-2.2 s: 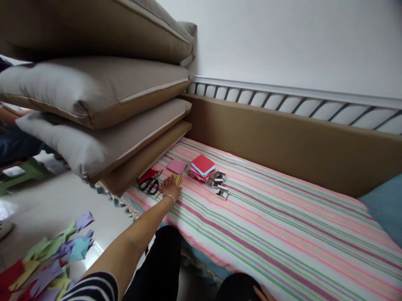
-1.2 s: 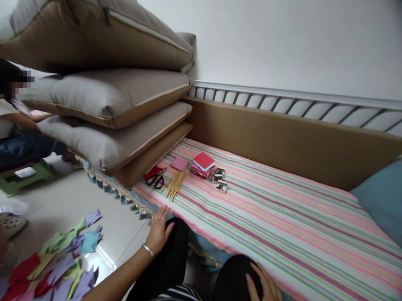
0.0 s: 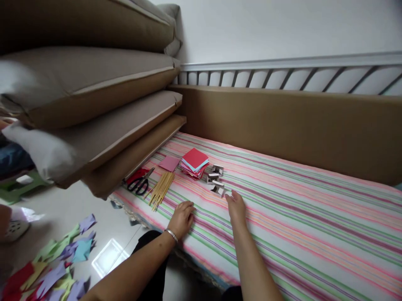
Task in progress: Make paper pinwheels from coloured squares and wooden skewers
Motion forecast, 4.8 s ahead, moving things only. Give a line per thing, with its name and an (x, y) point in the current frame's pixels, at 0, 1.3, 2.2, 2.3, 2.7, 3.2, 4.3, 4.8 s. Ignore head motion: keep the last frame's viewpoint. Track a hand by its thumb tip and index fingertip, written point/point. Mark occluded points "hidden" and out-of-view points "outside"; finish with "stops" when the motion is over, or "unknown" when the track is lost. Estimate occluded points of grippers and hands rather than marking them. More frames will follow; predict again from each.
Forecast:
left hand: (191, 215)/(196, 210) (190, 216)/(196, 212) (188, 204)/(190, 214) (189, 205)/(189, 216) (188, 204)/(187, 217) (175, 200)/(183, 222) (186, 247)/(184, 249) (186, 248)/(184, 251)
right hand: (226, 194)/(231, 190) (226, 224)/(227, 217) (226, 220)/(225, 216) (226, 220)/(225, 216) (227, 219)/(225, 217) (238, 225)/(226, 239) (254, 254)/(241, 252) (255, 254)/(242, 253)

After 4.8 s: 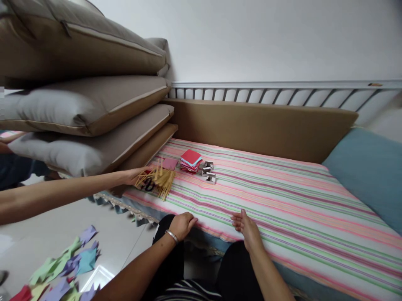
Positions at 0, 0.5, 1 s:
left hand: (197, 218)/(195, 223) (179, 200)/(180, 202) (190, 208)/(196, 211)
right hand: (242, 209)/(234, 214) (234, 207)/(230, 212) (179, 226)/(177, 225)

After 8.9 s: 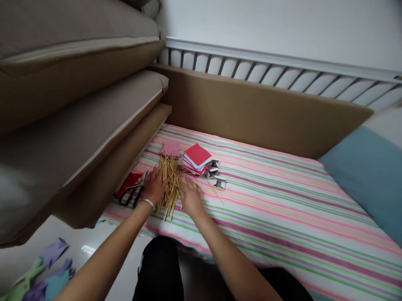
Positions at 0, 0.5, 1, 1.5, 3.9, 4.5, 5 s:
single wooden skewer: hidden (200, 216) (200, 216) (182, 215) hidden hidden hidden
left hand: (166, 179)/(161, 170) (140, 183)/(142, 183) (147, 186)/(148, 188) (187, 225)/(186, 218) unknown
right hand: (184, 190)/(182, 182) (222, 200)/(217, 194) (193, 210)/(193, 195) (189, 202)/(190, 189) (194, 198)/(194, 201) outside/(337, 244) (292, 177)/(267, 198)

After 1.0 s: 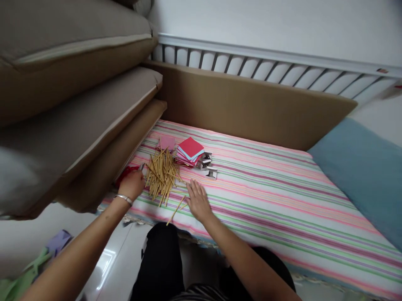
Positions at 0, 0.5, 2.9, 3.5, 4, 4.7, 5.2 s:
left hand: (143, 176)/(144, 178) (180, 211)/(180, 205) unknown
right hand: (186, 197)/(186, 184) (183, 190)/(183, 179) (187, 186)/(187, 190) (357, 187)/(292, 208) (268, 161)/(249, 182) (242, 160)/(234, 179) (242, 161)/(234, 180)

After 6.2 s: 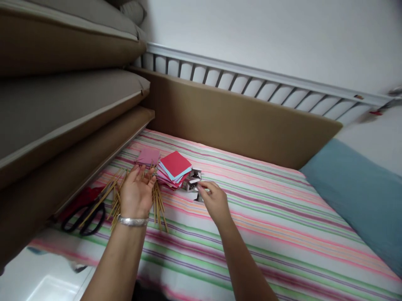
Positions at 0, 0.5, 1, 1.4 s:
red paper square: (175, 163) (172, 163) (172, 158) (189, 181)
left hand: (141, 169)/(140, 168) (131, 168)/(129, 165) (158, 173)/(163, 173) (177, 174)/(184, 173)
right hand: (199, 186)/(196, 183) (169, 174)/(175, 165) (177, 162)/(177, 164) (193, 199)/(186, 191)

